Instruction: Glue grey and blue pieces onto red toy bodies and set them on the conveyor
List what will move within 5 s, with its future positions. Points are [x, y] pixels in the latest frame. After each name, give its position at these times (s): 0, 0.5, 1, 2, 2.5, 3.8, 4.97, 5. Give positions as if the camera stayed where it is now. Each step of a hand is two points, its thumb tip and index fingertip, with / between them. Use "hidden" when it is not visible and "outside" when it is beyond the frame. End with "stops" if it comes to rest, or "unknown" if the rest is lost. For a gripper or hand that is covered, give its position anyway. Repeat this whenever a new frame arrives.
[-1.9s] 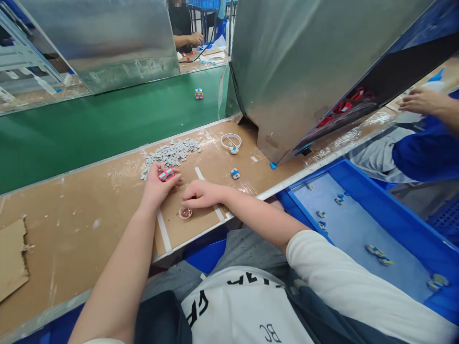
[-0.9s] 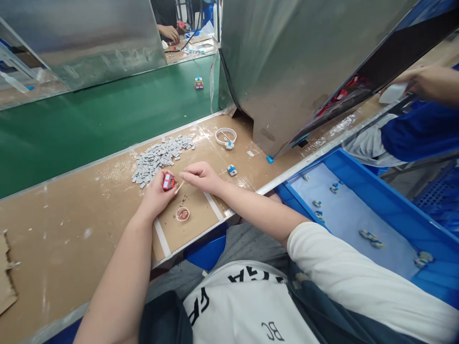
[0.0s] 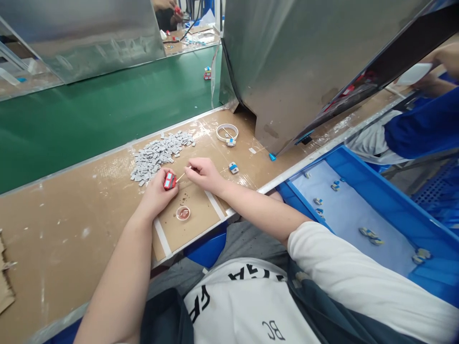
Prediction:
red toy body: [170, 181] [170, 180] [166, 178] [151, 176] [154, 177] [158, 175] [156, 181] [156, 180]
thin glue applicator stick: [181, 177] [178, 177] [184, 207] stops
small grey plastic piece: hidden hidden hidden [174, 165] [165, 166] [161, 170] hidden hidden
left hand: [178, 185]/[174, 179] [178, 186]/[174, 179] [177, 183]/[171, 175] [162, 175]/[155, 169] [168, 175]/[159, 169] [166, 176]/[157, 168] [165, 180]/[156, 170] [165, 180]/[156, 170]
right hand: [183, 169]/[195, 174] [178, 172]/[190, 176] [182, 203]/[196, 200] [172, 165]/[171, 167] [166, 166]/[168, 168] [161, 172]/[160, 172] [158, 177]/[156, 183] [157, 176]/[157, 182]

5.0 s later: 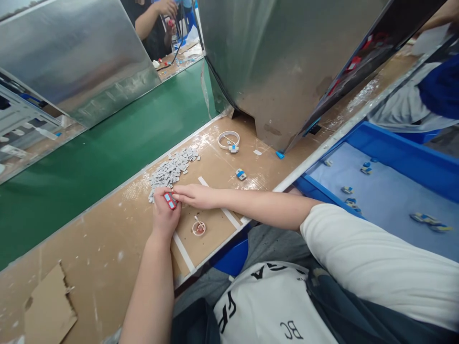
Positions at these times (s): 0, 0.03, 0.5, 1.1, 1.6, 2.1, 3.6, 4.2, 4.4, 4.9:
right hand: [170, 198]/[171, 203] [170, 197]/[171, 203] [173, 199]/[179, 202] [172, 202]/[175, 206] [174, 199]/[176, 202] [173, 192]/[183, 196] stops

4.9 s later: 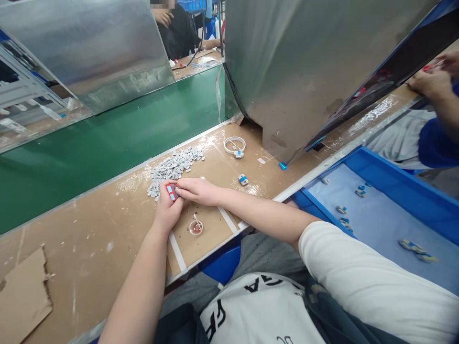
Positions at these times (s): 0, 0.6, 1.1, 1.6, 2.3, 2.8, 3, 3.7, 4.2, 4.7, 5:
thin glue applicator stick: [196, 221] [196, 221] [195, 221] [189, 200] [185, 187] [196, 221] [195, 222] [184, 187] stops
left hand: [182, 195]/[176, 184] [183, 189]/[173, 180] [181, 191]/[164, 182] [193, 197]/[184, 186] stops
right hand: [175, 191]/[182, 195] [178, 189]/[193, 193] [190, 226]/[205, 217] [185, 191]/[200, 192] [184, 183]/[196, 186] [194, 218]/[204, 210] [196, 219]/[204, 213] [181, 184]/[197, 186] [183, 185]/[198, 187] [186, 183]/[199, 185] [184, 179]/[199, 182]

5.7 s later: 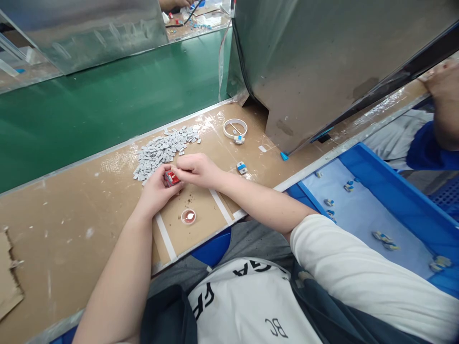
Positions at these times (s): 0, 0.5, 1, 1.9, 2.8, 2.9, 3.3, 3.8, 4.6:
red toy body: [171, 179] [170, 177] [141, 168] [161, 171] [173, 176] [173, 177] [175, 179] [181, 181] [175, 191]
thin glue applicator stick: [175, 173] [176, 169] [189, 212] stops
blue and white toy top piece: [242, 168] [242, 168] [242, 168] [230, 168] [172, 170] [171, 170] [170, 175] [175, 176] [171, 182]
left hand: [186, 183]/[178, 172] [187, 183]/[177, 170] [158, 165]/[145, 161] [174, 172]/[164, 163] [180, 178]/[176, 165] [180, 178]/[177, 166] [181, 181]/[175, 164] [185, 183]/[177, 175] [182, 194]/[164, 189]
right hand: [172, 169]/[189, 173] [176, 164]/[191, 169] [181, 217]/[201, 201] [225, 171]/[229, 167] [174, 167]/[168, 154] [173, 169]/[167, 157] [174, 170]/[166, 160] [173, 166]/[165, 158] [175, 197]/[181, 183]

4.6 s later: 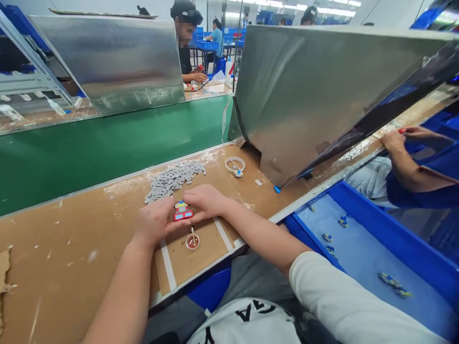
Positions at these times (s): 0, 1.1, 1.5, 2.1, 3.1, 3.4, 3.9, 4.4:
red toy body: [183, 215] [185, 222] [186, 222] [186, 222] [185, 220] [187, 212] [181, 197] [182, 196]
blue and white toy top piece: [181, 206] [194, 209] [195, 209] [195, 209] [193, 209] [193, 204] hidden hidden
left hand: [190, 218]/[173, 213] [190, 226]/[176, 227] [191, 224]/[177, 227] [191, 225]/[177, 229] [192, 223]/[177, 226] [187, 209]/[176, 219] [179, 180]/[175, 202] [179, 181]/[176, 202]
right hand: [182, 222]/[188, 208] [180, 230]/[198, 216] [179, 231]/[199, 217] [180, 233]/[200, 216] [179, 230]/[197, 215] [178, 218]/[198, 210] [175, 185]/[192, 195] [176, 185]/[191, 196]

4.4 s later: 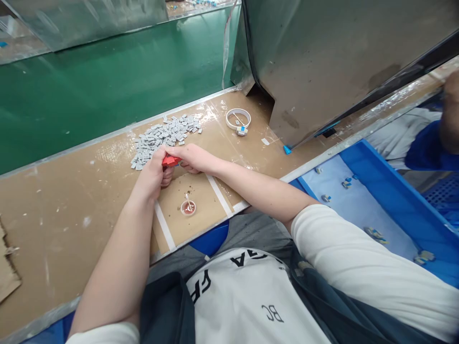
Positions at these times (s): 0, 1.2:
red toy body: [171, 161] [138, 90]
left hand: [164, 141]/[165, 167] [175, 166]/[172, 174]
right hand: [161, 147]/[182, 160] [133, 88]/[139, 85]

